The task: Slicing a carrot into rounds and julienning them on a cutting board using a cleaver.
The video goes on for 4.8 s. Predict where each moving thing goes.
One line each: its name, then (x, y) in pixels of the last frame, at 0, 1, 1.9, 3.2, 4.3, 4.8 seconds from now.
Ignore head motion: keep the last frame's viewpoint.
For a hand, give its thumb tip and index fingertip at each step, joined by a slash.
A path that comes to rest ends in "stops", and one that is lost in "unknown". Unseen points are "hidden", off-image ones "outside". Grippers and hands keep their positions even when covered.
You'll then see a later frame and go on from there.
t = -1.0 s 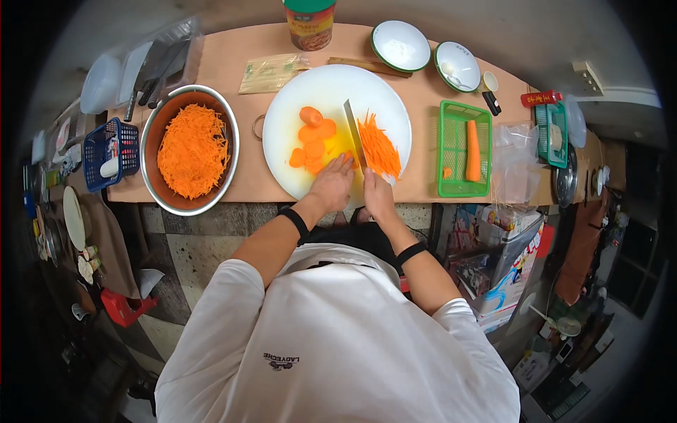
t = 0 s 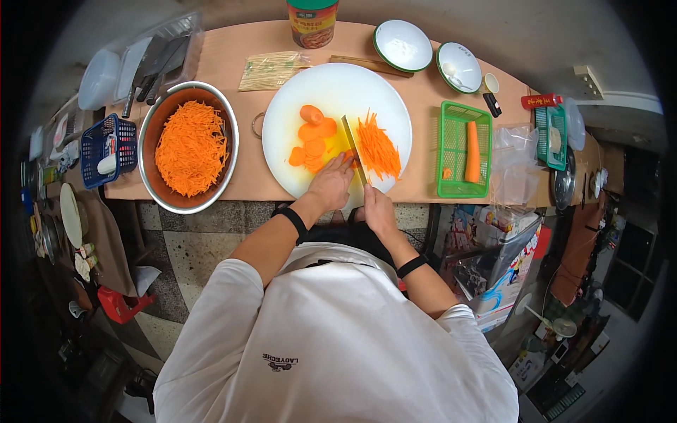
steel cleaver: (353, 150) (361, 136) (353, 131) (356, 138) (432, 76) (367, 80)
left hand: (342, 194)/(347, 168) (344, 192)/(348, 169) (342, 194)/(345, 169) (344, 193)/(348, 168) (402, 239)/(415, 229) (390, 236)/(407, 221)
right hand: (368, 184)/(364, 195) (370, 169)/(364, 183) (366, 164)/(362, 178) (371, 167)/(368, 185) (429, 117)/(406, 137) (382, 132)/(387, 144)

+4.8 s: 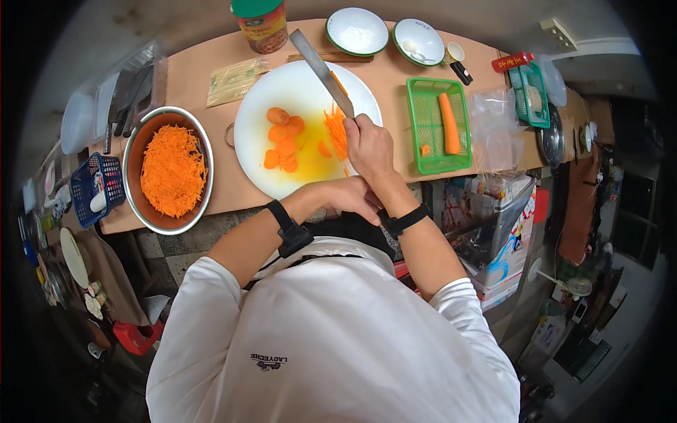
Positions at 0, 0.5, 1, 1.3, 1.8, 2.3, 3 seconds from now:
steel cleaver: (322, 72) (337, 120) (326, 138) (326, 139) (328, 136) (327, 136) (328, 127)
left hand: (374, 221)/(389, 204) (314, 171)/(318, 163) (317, 174)/(322, 164) (322, 179)/(323, 160) stops
right hand: (345, 120)/(354, 131) (356, 153)/(353, 174) (346, 170)/(348, 188) (346, 172)/(346, 188) (345, 167)/(347, 183) (345, 168)/(344, 182) (346, 155)/(345, 171)

